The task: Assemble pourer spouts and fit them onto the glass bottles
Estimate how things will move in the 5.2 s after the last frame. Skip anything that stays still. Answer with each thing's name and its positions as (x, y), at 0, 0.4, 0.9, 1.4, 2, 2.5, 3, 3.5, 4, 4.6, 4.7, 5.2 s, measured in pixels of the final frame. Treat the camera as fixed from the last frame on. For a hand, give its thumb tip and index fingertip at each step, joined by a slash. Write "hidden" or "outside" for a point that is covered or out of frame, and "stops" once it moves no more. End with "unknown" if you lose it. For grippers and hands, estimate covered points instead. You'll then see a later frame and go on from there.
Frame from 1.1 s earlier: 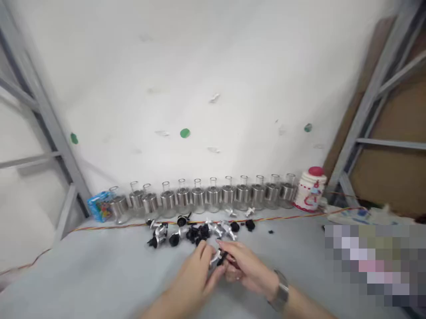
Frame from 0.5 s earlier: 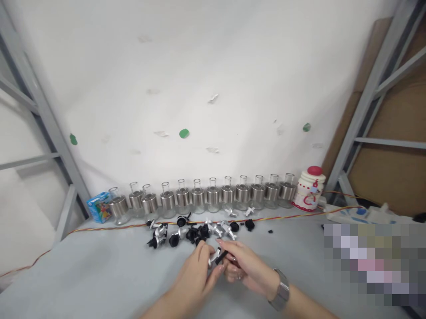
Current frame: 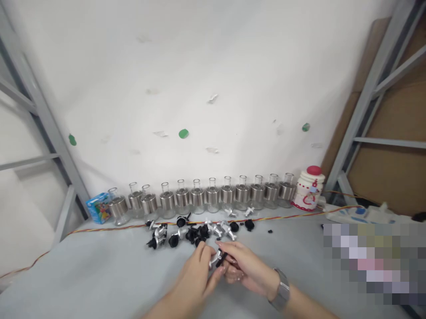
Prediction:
silver pourer spout with black stopper and lever: (216, 259) (215, 259) (215, 260) (211, 255) (212, 263) (207, 261) (191, 254) (164, 217) (161, 230) stops
black ribbed stopper: hidden hidden hidden hidden hidden hidden hidden (227, 250) (227, 249) (222, 245) (222, 240) (219, 242)
silver metal spout: (182, 232) (182, 232) (182, 232) (182, 232) (182, 232) (182, 232) (182, 232) (182, 232) (182, 232) (182, 233) (182, 233) (193, 230)
left hand: (219, 267)/(218, 260) (217, 265)/(218, 264) (217, 264)/(216, 265) (215, 252)/(214, 265) (216, 248)/(215, 261) (208, 239)/(209, 265) (203, 236)/(191, 256) (170, 216)/(166, 216) (198, 238)/(199, 229) (183, 236)/(184, 229) (182, 236)/(185, 228) (199, 227)/(199, 223)
right hand: (218, 240)/(232, 259) (219, 241)/(230, 260) (220, 238)/(230, 259) (218, 240)/(221, 256) (219, 245)/(223, 258) (220, 247)/(221, 259) (223, 244)/(217, 250) (238, 230)/(249, 256) (221, 251)/(225, 244) (223, 247)/(220, 246) (223, 242)/(221, 240) (225, 249)/(220, 240)

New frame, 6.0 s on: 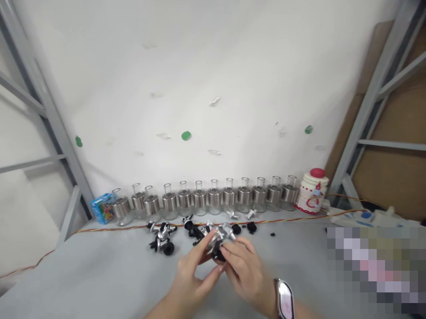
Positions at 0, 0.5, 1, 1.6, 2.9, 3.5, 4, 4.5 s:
black ribbed stopper: (218, 252) (215, 250) (213, 249) (210, 249) (204, 240) (210, 251) (211, 256) (214, 255)
silver metal spout: (214, 244) (212, 243) (211, 243) (209, 244) (202, 235) hidden hidden hidden
left hand: (217, 268)/(214, 233) (215, 258)/(214, 235) (215, 258)/(214, 232) (210, 255)/(214, 238) (198, 231)/(208, 238) (212, 245)/(215, 251) (211, 245)/(213, 249) (213, 246)/(216, 253)
right hand: (227, 261)/(219, 252) (226, 258)/(217, 247) (222, 255)/(216, 249) (217, 254)/(215, 260) (223, 241)/(223, 257) (214, 243)/(207, 252) (213, 245)/(205, 253) (216, 240)/(204, 250)

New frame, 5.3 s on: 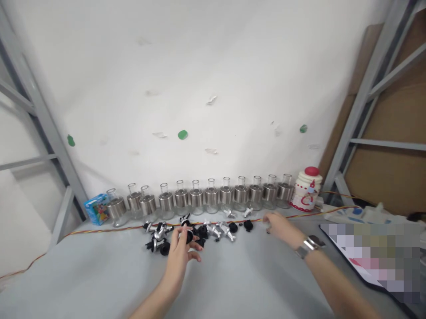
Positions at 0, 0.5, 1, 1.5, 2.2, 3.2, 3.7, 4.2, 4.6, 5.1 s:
black ribbed stopper: (188, 237) (190, 238) (192, 240) (205, 255) (207, 258) (193, 249) (185, 245) (186, 242) (167, 229) hidden
silver metal spout: (186, 232) (187, 232) (193, 233) (210, 249) (213, 251) (194, 246) (185, 244) (187, 236) hidden hidden
tiny black cap: (268, 230) (268, 231) (260, 220) (221, 239) (217, 241) hidden hidden hidden hidden hidden
black ribbed stopper: hidden hidden hidden hidden hidden hidden hidden hidden (200, 243) (208, 240)
left hand: (188, 227)/(189, 229) (191, 228)/(191, 230) (200, 233)/(190, 224) (214, 250)/(214, 249) (220, 254)/(216, 254) (205, 234)/(200, 249) (198, 231)/(190, 245) (198, 232)/(191, 233) (173, 219)/(177, 221) (170, 219)/(174, 223)

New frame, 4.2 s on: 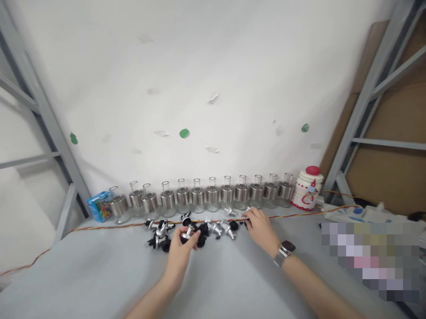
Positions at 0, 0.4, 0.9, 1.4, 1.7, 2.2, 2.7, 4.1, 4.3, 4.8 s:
black ribbed stopper: (187, 238) (168, 226) hidden hidden hidden (173, 231) (173, 230) (204, 269) (205, 271) (182, 240)
silver metal spout: (188, 233) hidden hidden hidden hidden (174, 223) (173, 223) (211, 263) (213, 265) (186, 234)
thin black lever: hidden hidden hidden hidden hidden (201, 240) (200, 253) (217, 252) (219, 253) (210, 241)
black ribbed stopper: hidden (200, 240) (209, 237) stops
left hand: (199, 229)/(192, 230) (174, 217)/(178, 218) (172, 216)/(175, 220) (174, 217)/(179, 220) (174, 217)/(179, 221) (186, 224)/(178, 222) (185, 225)/(178, 222) (211, 258)/(215, 260) (211, 257)/(217, 257) (203, 233)/(197, 235)
right hand: (249, 219)/(242, 217) (208, 236)/(202, 235) (208, 235)/(206, 235) (203, 231)/(202, 230) (205, 229)/(203, 231) (205, 220)/(205, 222) (197, 259)/(198, 246) (212, 239)/(220, 244) (212, 239)/(217, 246) (211, 239)/(212, 245)

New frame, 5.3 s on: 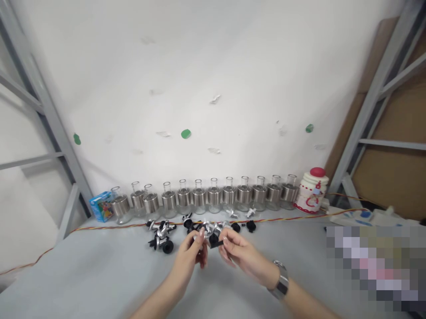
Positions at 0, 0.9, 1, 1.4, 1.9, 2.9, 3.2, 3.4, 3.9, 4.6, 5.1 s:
black ribbed stopper: (197, 249) (202, 258) (205, 261) (205, 262) (203, 257) (205, 261) (204, 261) (204, 262) (192, 254) hidden hidden
silver metal spout: (200, 242) (207, 253) (207, 254) (208, 258) (209, 254) (211, 253) (210, 254) (209, 255) (197, 247) hidden hidden
thin black lever: (217, 244) (211, 247) (214, 244) (215, 249) (216, 250) (214, 249) (214, 249) (214, 250) (201, 242) hidden hidden
left hand: (203, 230)/(206, 243) (206, 233)/(211, 249) (211, 239)/(213, 247) (209, 241)/(213, 251) (219, 255)/(213, 257) (210, 242)/(210, 256) (210, 242)/(209, 255) (211, 241)/(210, 253) (201, 230)/(200, 248) (182, 223)/(175, 227) (190, 226)/(190, 229)
right hand: (225, 237)/(226, 245) (218, 240)/(220, 250) (219, 239)/(221, 248) (223, 241)/(226, 249) (222, 240)/(223, 248) (219, 242)/(221, 250) (219, 241)/(221, 246) (219, 243)/(221, 250) (219, 244)/(213, 240) (225, 236)/(218, 228) (218, 243)/(213, 242)

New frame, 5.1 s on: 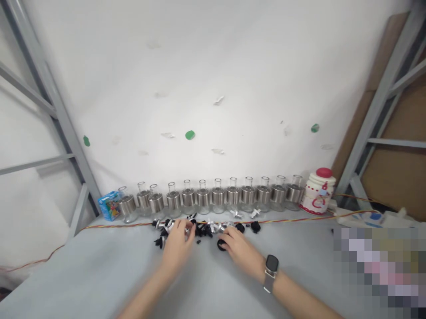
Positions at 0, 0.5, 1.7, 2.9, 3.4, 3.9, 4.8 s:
black ribbed stopper: (222, 245) (208, 236) (209, 240) (209, 251) (209, 244) (213, 254) (214, 258)
silver metal spout: (222, 229) hidden (222, 239) (215, 251) (216, 246) (218, 254) (218, 258)
left hand: (195, 226)/(195, 229) (207, 230)/(209, 231) (205, 229)/(214, 233) (212, 235)/(209, 253) (207, 232)/(207, 249) (210, 240)/(213, 261) unknown
right hand: (223, 242)/(218, 242) (213, 231)/(208, 228) (228, 244)/(219, 233) (224, 254)/(217, 254) (217, 251)/(219, 252) (227, 257)/(219, 265) (224, 259)/(222, 271)

